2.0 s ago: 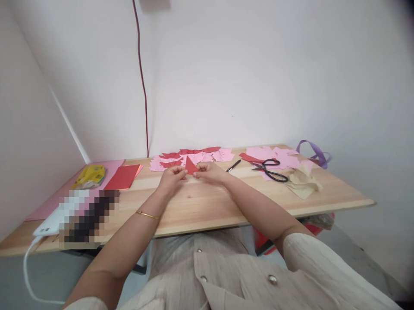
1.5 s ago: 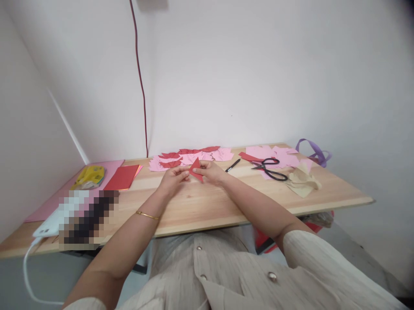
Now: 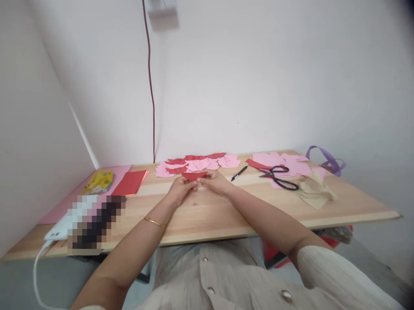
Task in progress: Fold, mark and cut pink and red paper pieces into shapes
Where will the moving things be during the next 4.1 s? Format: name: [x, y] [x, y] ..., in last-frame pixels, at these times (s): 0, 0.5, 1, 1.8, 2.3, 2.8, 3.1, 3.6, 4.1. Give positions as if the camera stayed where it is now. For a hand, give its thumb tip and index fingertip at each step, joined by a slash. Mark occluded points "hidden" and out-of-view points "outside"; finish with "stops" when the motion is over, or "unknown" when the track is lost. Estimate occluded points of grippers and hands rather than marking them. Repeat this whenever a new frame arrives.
red paper folded into a triangle: [194, 177] [193, 175] [196, 176] [197, 177] [196, 176] [194, 175] [193, 175] [198, 175] [203, 182]
left hand: [200, 184]/[199, 180] [196, 179]/[194, 179] [196, 180]/[193, 179] [193, 177]/[190, 176] [192, 176]/[189, 177] [188, 172]/[187, 173] [196, 180]/[194, 182] [194, 177]/[191, 179] [198, 182]/[195, 185]
right hand: [198, 181]/[197, 180] [203, 173]/[203, 175] [199, 179]/[202, 182] [199, 179]/[201, 180] [201, 177]/[201, 176] [201, 174]/[202, 179] [200, 177]/[200, 178] [198, 185]/[196, 182] [200, 174]/[204, 179]

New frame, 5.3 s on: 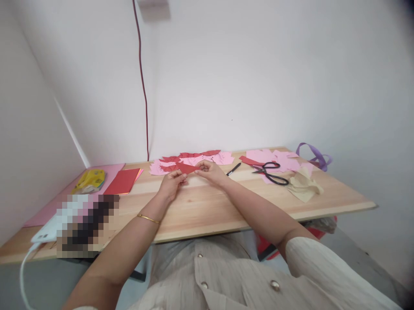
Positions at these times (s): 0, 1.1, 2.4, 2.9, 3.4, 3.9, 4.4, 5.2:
left hand: [188, 175]/[184, 176] [187, 175]/[183, 176] [191, 177]/[186, 181] [191, 176]/[185, 180] [182, 170]/[179, 174] [191, 177]/[189, 176] [188, 174]/[185, 175] [188, 174]/[183, 177]
right hand: [195, 172]/[196, 168] [195, 172]/[196, 169] [194, 170]/[195, 174] [191, 179]/[191, 179] [191, 179]/[193, 180] [192, 177]/[193, 174] stops

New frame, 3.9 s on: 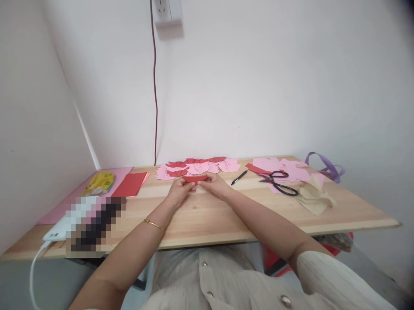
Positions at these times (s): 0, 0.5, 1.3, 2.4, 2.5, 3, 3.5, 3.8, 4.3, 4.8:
left hand: [198, 183]/[195, 181] [194, 180]/[191, 181] [194, 180]/[189, 182] [193, 179]/[189, 181] [194, 180]/[191, 180] [197, 182]/[194, 180] [189, 175]/[190, 179] [191, 176]/[190, 179] [191, 176]/[191, 179] [193, 179]/[192, 178]
right hand: [198, 183]/[199, 180] [199, 182]/[199, 180] [200, 180]/[200, 179] [200, 179]/[201, 177] [200, 180]/[201, 178] [200, 178]/[201, 178] [202, 175]/[203, 174] [202, 175]/[204, 175] [201, 176]/[203, 176] [200, 180]/[200, 176]

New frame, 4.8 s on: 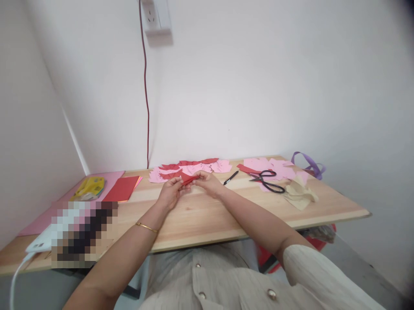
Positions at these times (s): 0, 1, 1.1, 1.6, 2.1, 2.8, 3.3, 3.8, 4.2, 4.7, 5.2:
red paper folded into a triangle: [188, 179] [191, 186] [191, 186] [186, 186] [193, 185] [194, 181] [193, 181] [197, 185] [196, 184] [195, 182] [193, 193]
left hand: [186, 181]/[185, 180] [190, 183]/[190, 181] [190, 183]/[190, 183] [184, 178]/[184, 177] [191, 185]/[190, 183] [188, 181]/[187, 182] [187, 180]/[187, 183] [189, 183]/[188, 187] [189, 182]/[186, 185] [188, 182]/[186, 185] [193, 183]/[190, 189]
right hand: [193, 182]/[193, 178] [192, 186]/[189, 186] [192, 186]/[189, 185] [192, 184]/[191, 185] [194, 181]/[194, 182] [196, 176]/[197, 179] [195, 178]/[194, 177] [195, 180]/[196, 181] [197, 178]/[200, 180] [197, 178]/[200, 181] [192, 189]/[197, 192]

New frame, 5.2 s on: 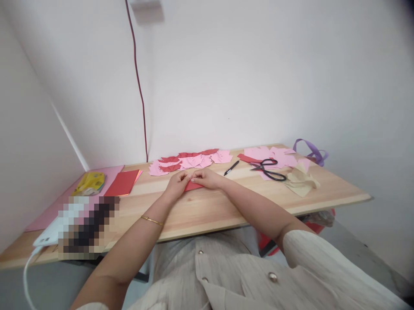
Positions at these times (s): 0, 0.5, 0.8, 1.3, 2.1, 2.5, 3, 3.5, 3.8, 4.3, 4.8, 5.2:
red paper folded into a triangle: [193, 184] [190, 181] [188, 180] [191, 183] [188, 180] [188, 181] [189, 181] [187, 179] [189, 179] [191, 182] [193, 182] [198, 169]
left hand: [193, 175]/[190, 180] [187, 172]/[185, 178] [186, 171]/[185, 177] [187, 173]/[186, 178] [187, 171]/[183, 180] [187, 171]/[182, 180] [187, 171]/[182, 180] [184, 168]/[183, 177] [186, 172]/[182, 181] [190, 172]/[185, 182] [193, 178]/[188, 184] [183, 171]/[177, 179]
right hand: [192, 180]/[197, 183] [192, 177]/[203, 180] [193, 178]/[201, 182] [191, 176]/[196, 181] [191, 177]/[202, 180] [193, 178]/[204, 180] [193, 178]/[204, 181] [196, 177]/[203, 182] [194, 172]/[195, 177] [191, 178]/[198, 181] [192, 175]/[196, 179] [202, 161]/[206, 166]

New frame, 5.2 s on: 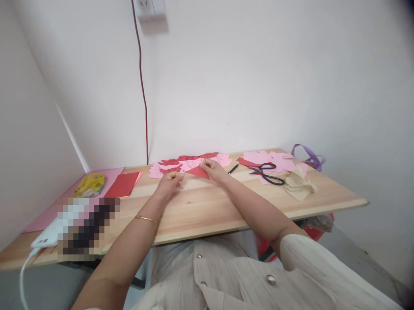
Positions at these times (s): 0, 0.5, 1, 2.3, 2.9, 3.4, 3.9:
red paper folded into a triangle: [198, 172] [191, 169] [192, 173] [187, 180] [188, 184] [190, 178] [191, 171]
left hand: [184, 174]/[177, 181] [191, 178]/[189, 179] [188, 176]/[186, 175] [189, 178]/[186, 179] [186, 176]/[185, 181] [183, 174]/[182, 179] [183, 174]/[183, 175]
right hand: [202, 164]/[206, 169] [195, 170]/[198, 171] [191, 177]/[190, 176] [193, 176]/[195, 177] [191, 186]/[195, 187] [194, 174]/[197, 176] [197, 168]/[199, 171]

